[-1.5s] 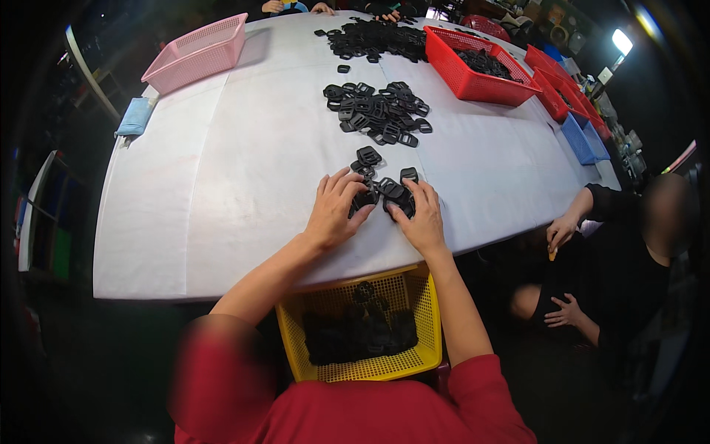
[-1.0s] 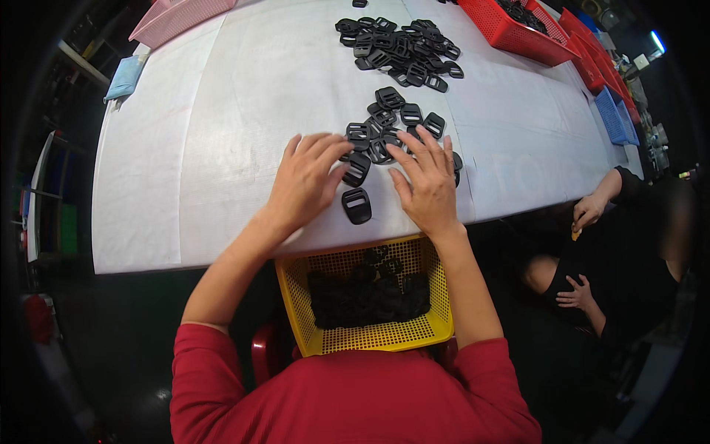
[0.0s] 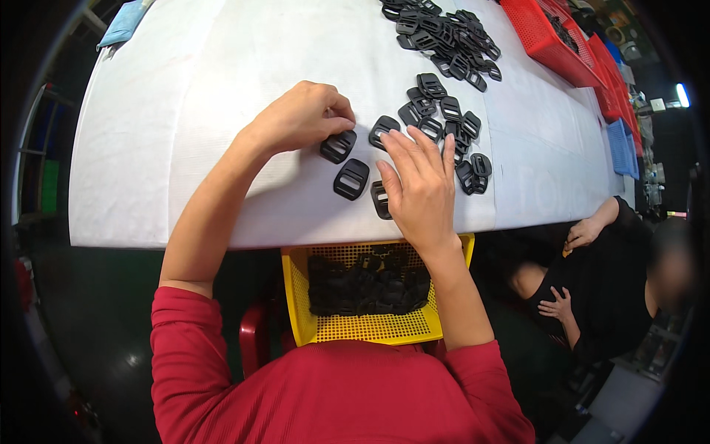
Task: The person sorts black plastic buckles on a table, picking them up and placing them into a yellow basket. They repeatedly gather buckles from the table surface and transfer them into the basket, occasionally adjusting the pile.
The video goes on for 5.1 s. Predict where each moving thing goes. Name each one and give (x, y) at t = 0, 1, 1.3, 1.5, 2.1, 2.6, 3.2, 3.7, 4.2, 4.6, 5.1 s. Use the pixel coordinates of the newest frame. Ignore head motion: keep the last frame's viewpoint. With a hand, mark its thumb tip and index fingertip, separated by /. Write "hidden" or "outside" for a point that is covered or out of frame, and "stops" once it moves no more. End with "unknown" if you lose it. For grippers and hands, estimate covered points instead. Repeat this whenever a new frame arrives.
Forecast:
black plastic buckle: (384, 132) (368, 141) stops
black plastic buckle: hidden hidden (379, 86) (339, 102) (329, 109) (329, 109) hidden hidden hidden hidden hidden
left hand: (345, 122)/(346, 118) (343, 105)/(346, 100) (346, 90)/(347, 80) (345, 84)/(346, 79) (325, 87)/(325, 82) (322, 82)/(323, 81) (350, 106)/(365, 86) (349, 107)/(364, 87) (348, 108)/(365, 89) (348, 109)/(363, 88) (358, 111)/(374, 96)
right hand: (377, 165)/(377, 141) (436, 98)/(424, 78) (392, 82)/(385, 72) (364, 90)/(363, 78) (439, 107)/(420, 95) (415, 91)/(418, 69) (376, 128)/(376, 103) (374, 122)/(375, 95) (383, 123)/(377, 100) (377, 128)/(369, 119) (379, 130)/(375, 120)

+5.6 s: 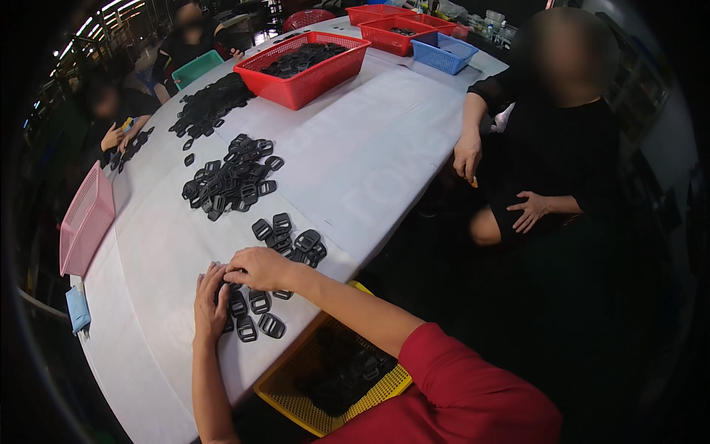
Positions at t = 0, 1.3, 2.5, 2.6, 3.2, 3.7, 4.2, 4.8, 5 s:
black plastic buckle: (282, 223) (282, 223) (282, 223) (282, 223) (282, 223) (282, 223) (282, 223) (282, 223) (282, 319)
black plastic buckle: hidden (270, 246) (275, 237) (274, 239) (243, 266) (243, 266) (243, 266) (245, 267) hidden
black plastic buckle: hidden (298, 247) hidden hidden hidden (302, 229) (288, 222) hidden hidden
black plastic buckle: hidden hidden hidden hidden hidden (315, 253) (311, 270) (314, 273) (307, 303)
left hand: (224, 287)/(225, 269) (273, 324)/(275, 306) (222, 290)/(220, 280) (219, 289)/(218, 280) (219, 283)/(222, 276) (218, 283)/(222, 277) (216, 284)/(220, 277) (250, 280)/(237, 255) (270, 295)/(254, 269)
right hand: (230, 279)/(233, 272) (314, 317)/(301, 310) (295, 228)/(281, 227) (295, 233)/(279, 233) (296, 241)/(273, 245) (305, 234)/(302, 219) (315, 281)/(304, 269) (286, 240)/(283, 212) (273, 289)/(263, 260)

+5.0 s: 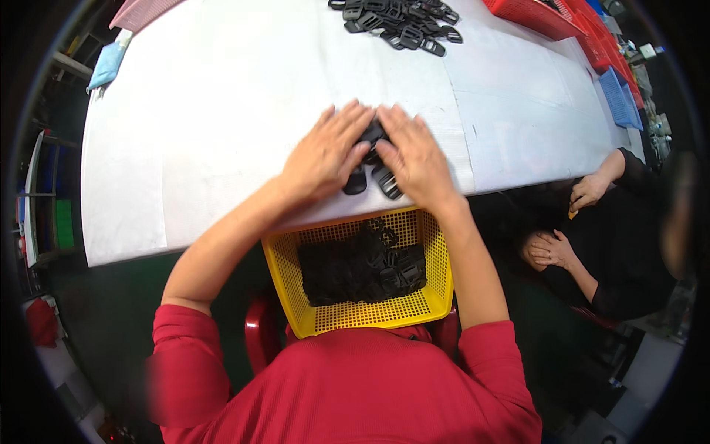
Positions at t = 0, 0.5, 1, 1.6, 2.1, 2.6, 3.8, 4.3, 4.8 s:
black plastic buckle: hidden hidden hidden hidden (372, 136) (362, 176) (281, 187) stops
black plastic buckle: hidden hidden hidden hidden (393, 143) (396, 173) (362, 191) stops
black plastic buckle: hidden hidden hidden (312, 82) (279, 103) stops
pile of black buckles: (397, 20) (397, 20) (385, 26) (365, 75) (353, 62) stops
left hand: (364, 149)/(368, 110) (374, 151)/(390, 138) (404, 152)/(417, 126) (382, 158)/(395, 140) (353, 162)/(359, 138) (345, 178)/(350, 158) (258, 157)/(263, 141) (321, 153)/(328, 128) (294, 148)/(301, 130)
right hand: (377, 146)/(385, 110) (456, 65)/(453, 50) outside (390, 35)/(365, 48) (396, 156)/(398, 129) (405, 162)/(405, 152) (387, 129)/(386, 104) (378, 136)/(376, 126) (394, 122)/(391, 100)

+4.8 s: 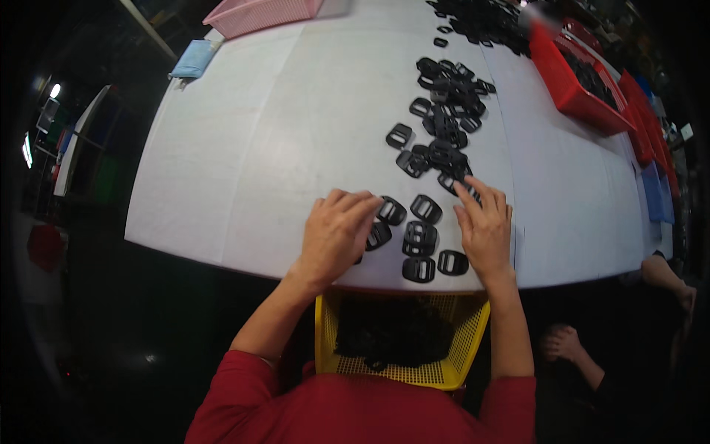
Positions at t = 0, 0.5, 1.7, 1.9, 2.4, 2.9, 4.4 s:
black plastic buckle: hidden hidden hidden hidden hidden (424, 228) (396, 256)
black plastic buckle: hidden hidden hidden hidden hidden (451, 208) (425, 226)
left hand: (369, 215)/(379, 201) (325, 213)/(334, 200) (404, 239)/(415, 204) (395, 293)/(413, 263) (430, 163)/(439, 140) (391, 241)/(411, 218) (425, 223)/(425, 212)
right hand: (459, 211)/(462, 191) (478, 201)/(479, 184) (415, 238)/(423, 205) (418, 290)/(423, 261) (469, 160)/(468, 146) (461, 181)/(454, 174) (452, 210)/(455, 191)

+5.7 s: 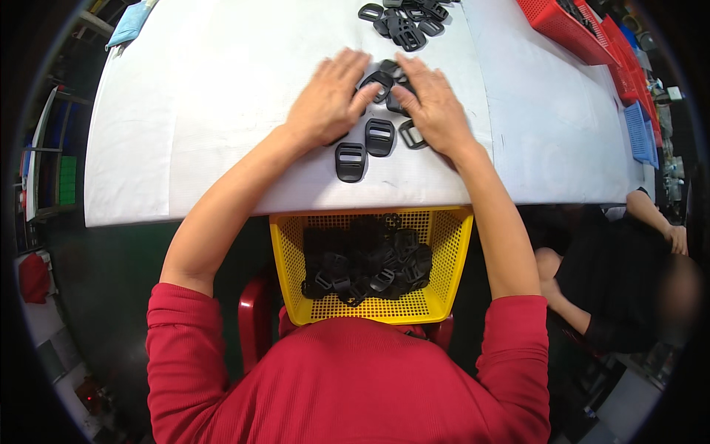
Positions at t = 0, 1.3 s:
pile of black buckles: (405, 20) (421, 36)
left hand: (368, 92)/(361, 57) (431, 2)/outside
right hand: (393, 93)/(400, 60) outside

